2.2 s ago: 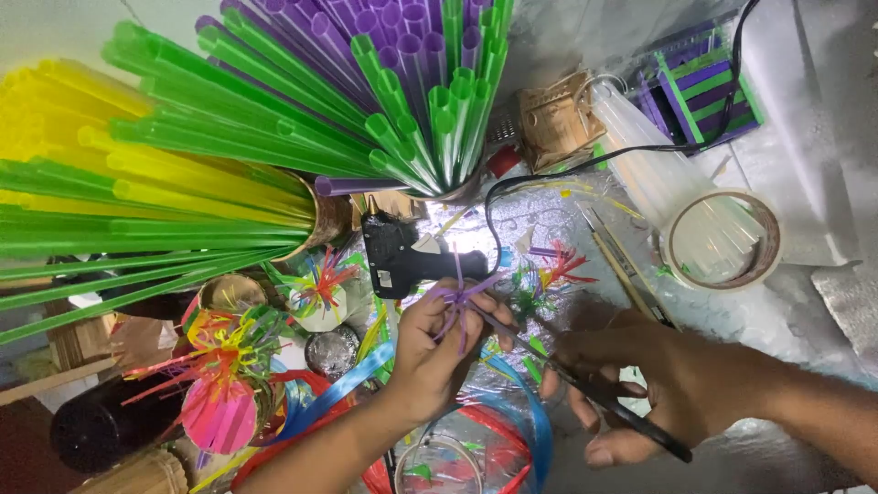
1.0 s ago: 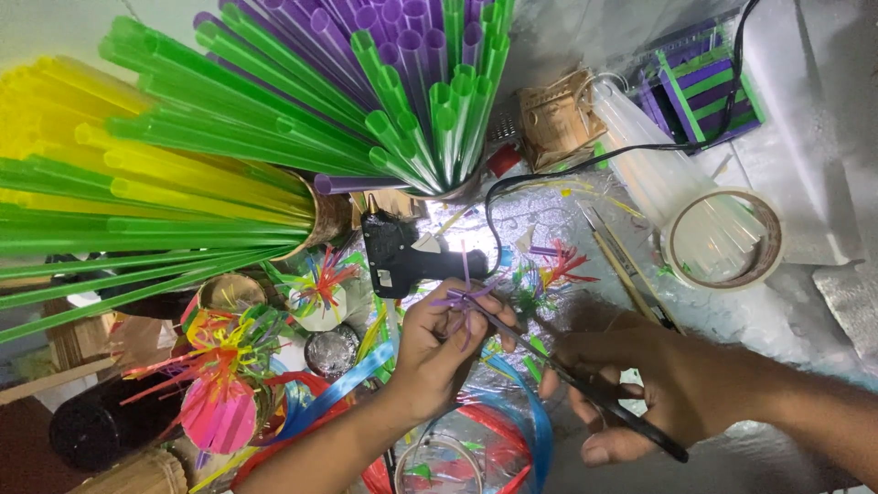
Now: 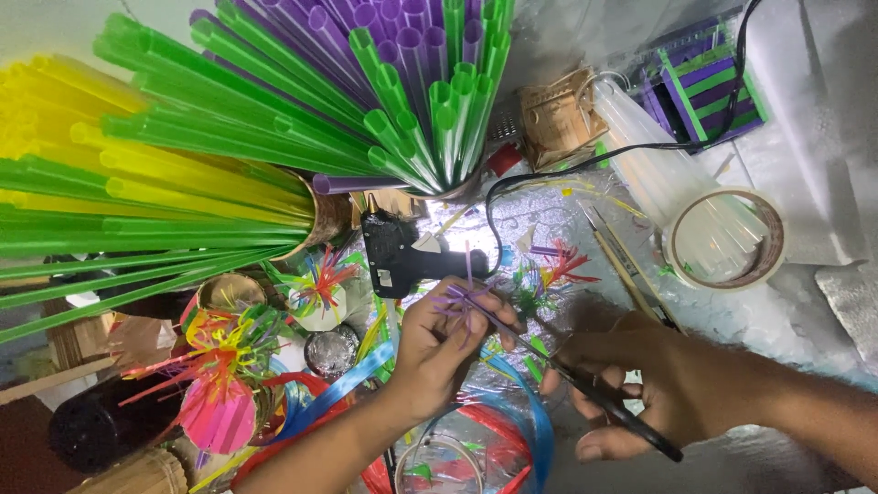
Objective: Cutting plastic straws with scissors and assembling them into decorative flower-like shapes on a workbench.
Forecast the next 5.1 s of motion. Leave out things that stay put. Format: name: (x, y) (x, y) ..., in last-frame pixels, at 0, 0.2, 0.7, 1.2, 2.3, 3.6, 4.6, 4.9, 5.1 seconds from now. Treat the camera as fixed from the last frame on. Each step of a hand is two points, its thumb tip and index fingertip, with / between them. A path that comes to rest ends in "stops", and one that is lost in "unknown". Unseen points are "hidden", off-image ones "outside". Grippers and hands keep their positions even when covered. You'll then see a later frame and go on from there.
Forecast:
left hand: (482, 318)/(498, 311) (481, 318)/(497, 308) (479, 318)/(492, 309) (460, 306)/(474, 268) (454, 305)/(463, 288) stops

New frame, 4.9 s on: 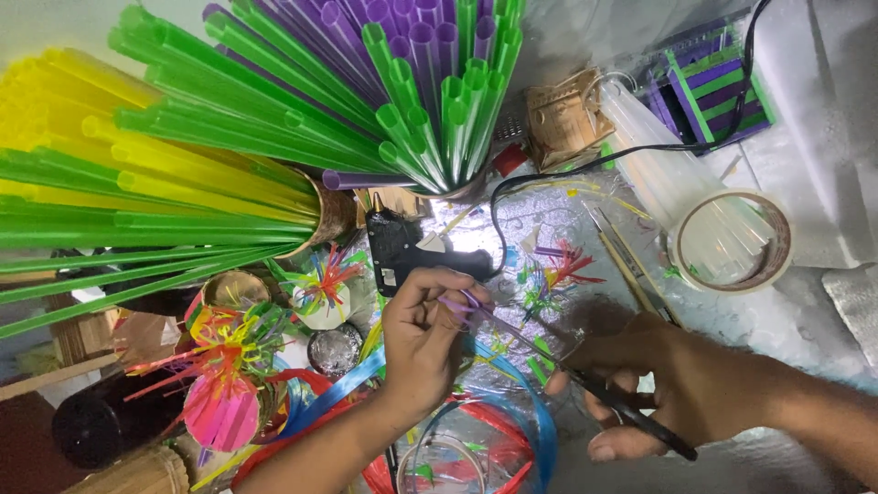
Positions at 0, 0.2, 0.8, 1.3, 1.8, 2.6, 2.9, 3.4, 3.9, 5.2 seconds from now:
purple fringed straw flower: (466, 306) (466, 305) (469, 306) (470, 307) (476, 307) (480, 310) (483, 311) (482, 310) (487, 311) (490, 308)
left hand: (459, 302)/(465, 285) (457, 303)/(465, 286) (461, 304)/(471, 291) (462, 302)/(469, 290) (473, 302)/(477, 297) (474, 300)/(478, 295) (477, 300)/(481, 296) (475, 300)/(478, 293) (482, 301)/(485, 295) (478, 296)/(490, 293)

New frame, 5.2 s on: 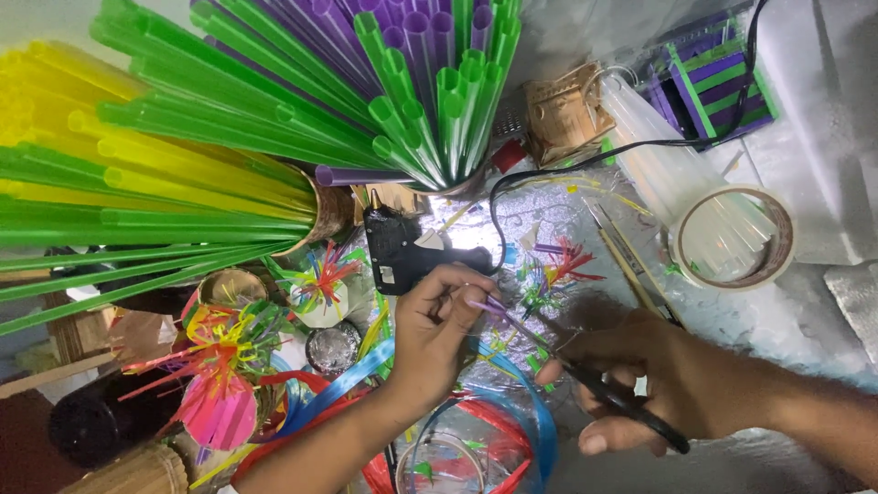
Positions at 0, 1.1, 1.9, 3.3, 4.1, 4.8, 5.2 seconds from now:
black-handled scissors: (579, 373) (588, 369) (591, 372) (599, 381) (582, 371) (575, 373) (574, 375)
purple fringed straw flower: (488, 306) (492, 304) (489, 300) (459, 278) (472, 289) (475, 283) (470, 281)
left hand: (477, 293)/(489, 291) (481, 292)/(492, 288) (482, 301)/(491, 287) (447, 283)/(458, 276) (466, 294)/(469, 288) (464, 290)/(465, 284) (466, 291)/(462, 284)
right hand: (584, 444)/(543, 379) (592, 439)/(546, 383) (607, 450)/(548, 381) (605, 463)/(570, 398) (596, 450)/(563, 346) (586, 465)/(547, 388) (588, 466)/(544, 382)

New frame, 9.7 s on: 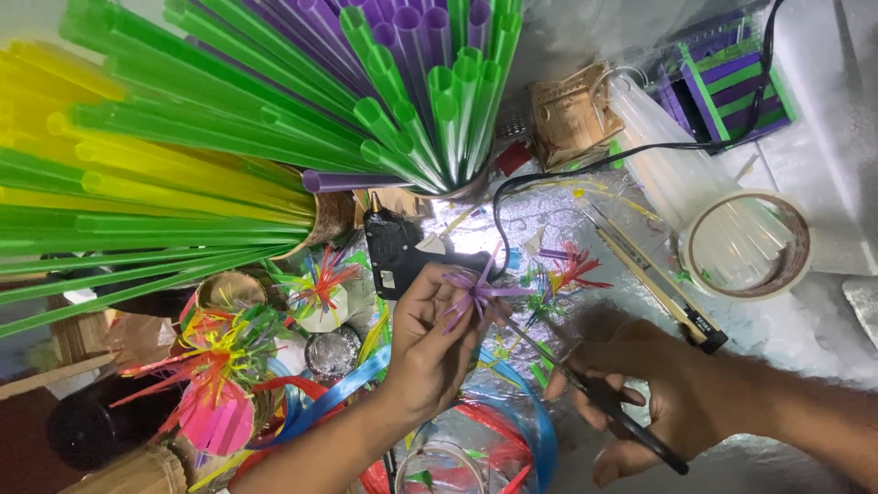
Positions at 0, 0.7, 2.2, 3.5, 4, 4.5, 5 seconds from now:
left hand: (471, 302)/(471, 293) (469, 301)/(472, 294) (456, 295)/(459, 286) (466, 316)/(472, 282) (479, 320)/(478, 288) stops
right hand: (589, 481)/(547, 396) (586, 480)/(549, 398) (583, 466)/(542, 394) (584, 459)/(542, 386) (584, 463)/(542, 385) (585, 461)/(540, 386) (589, 470)/(546, 390)

